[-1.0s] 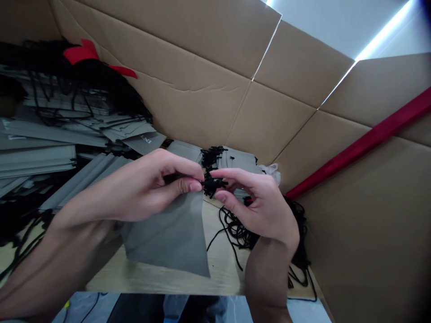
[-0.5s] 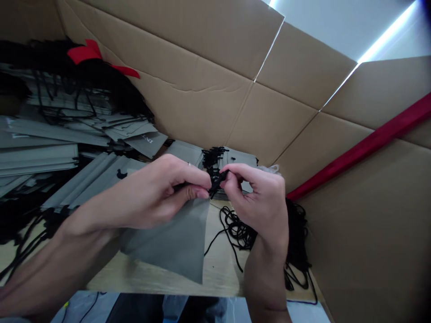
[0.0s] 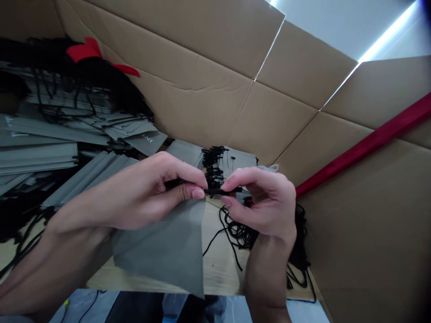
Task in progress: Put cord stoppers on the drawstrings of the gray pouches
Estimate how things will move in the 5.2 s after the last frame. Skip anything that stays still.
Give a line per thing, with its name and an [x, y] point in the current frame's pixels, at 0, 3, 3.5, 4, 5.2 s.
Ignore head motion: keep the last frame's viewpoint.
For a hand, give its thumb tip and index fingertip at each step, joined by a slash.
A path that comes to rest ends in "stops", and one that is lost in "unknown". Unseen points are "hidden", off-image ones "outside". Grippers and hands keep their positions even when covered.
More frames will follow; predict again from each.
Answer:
gray INTEX drawstring pouch: [165, 239] [148, 257] [129, 267] [171, 231] [197, 163]
left hand: [204, 190]/[200, 208] [200, 189]/[197, 194] [205, 199]/[200, 219] unknown
right hand: [221, 197]/[222, 192] [206, 195]/[207, 201] [210, 199]/[211, 214] [217, 183]/[212, 182] [225, 197]/[197, 171]

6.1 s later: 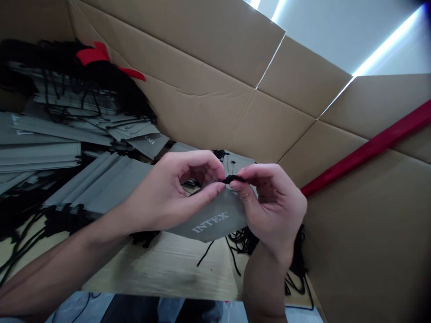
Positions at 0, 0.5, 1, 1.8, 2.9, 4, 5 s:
gray INTEX drawstring pouch: [209, 214] [216, 214] [216, 215] [215, 231] [214, 223] [204, 246] [196, 246]
left hand: [227, 186]/[226, 184] [227, 186]/[228, 171] [226, 186]/[231, 184] [215, 195]/[217, 199] [213, 190]/[214, 197] [214, 201]/[215, 204] [215, 199]/[216, 199]
right hand: [230, 180]/[239, 180] [237, 182]/[243, 182] [235, 184]/[231, 182] [229, 197]/[225, 196] [226, 192]/[222, 189] [229, 200]/[230, 199] [231, 191]/[232, 198]

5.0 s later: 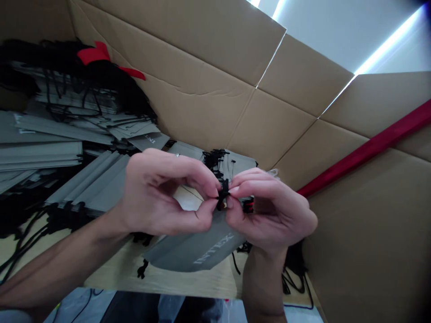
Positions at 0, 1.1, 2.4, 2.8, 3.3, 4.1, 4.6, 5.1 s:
gray INTEX drawstring pouch: [195, 242] [206, 233] [189, 242] [191, 228] [185, 229] [187, 250] [187, 235] [193, 225]
left hand: [215, 196]/[215, 197] [229, 200]/[230, 186] [204, 203]/[210, 219] [207, 194]/[211, 209] [200, 191]/[205, 209] [207, 207]/[203, 227] [207, 191]/[204, 210] [207, 189]/[204, 206]
right hand: [230, 189]/[231, 195] [239, 183]/[239, 190] [227, 232]/[228, 183] [231, 196]/[231, 189] [238, 190]/[234, 190] [225, 212]/[228, 206] [236, 183]/[221, 181] [235, 173]/[221, 171]

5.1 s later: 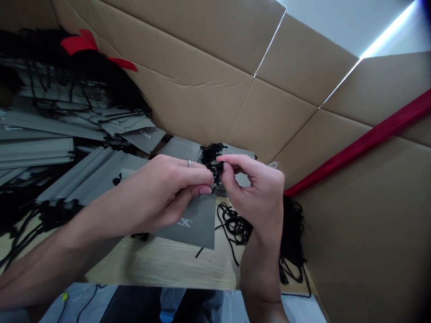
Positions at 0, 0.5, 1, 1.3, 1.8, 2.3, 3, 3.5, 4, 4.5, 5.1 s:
gray INTEX drawstring pouch: [185, 220] [178, 211] [179, 220] [171, 222] [163, 231] [149, 248] [168, 229] [159, 231] [145, 256] [157, 224] [156, 220]
left hand: [199, 183]/[197, 201] [195, 170]/[194, 189] [192, 183]/[192, 205] [196, 174]/[182, 195] [196, 174]/[176, 196] unknown
right hand: [229, 165]/[214, 164] [229, 171]/[217, 164] [220, 166]/[207, 171] [222, 168]/[213, 158] [215, 182]/[215, 178] [211, 188]/[207, 180] [223, 163]/[210, 166] [211, 187]/[215, 180] [224, 210]/[235, 208] [218, 181]/[226, 160] [229, 168]/[234, 167]

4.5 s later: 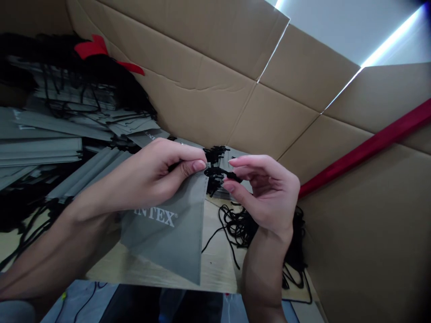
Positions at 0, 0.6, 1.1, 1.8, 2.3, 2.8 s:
gray INTEX drawstring pouch: [165, 223] [164, 219] [191, 209] [185, 196] [205, 200] [225, 186]
left hand: [207, 164]/[189, 184] [202, 158]/[175, 174] unknown
right hand: [222, 183]/[232, 163] [234, 170]/[238, 169] [226, 166]/[220, 168] [218, 166]/[215, 160] [222, 175]/[220, 179] [251, 156]/[251, 161]

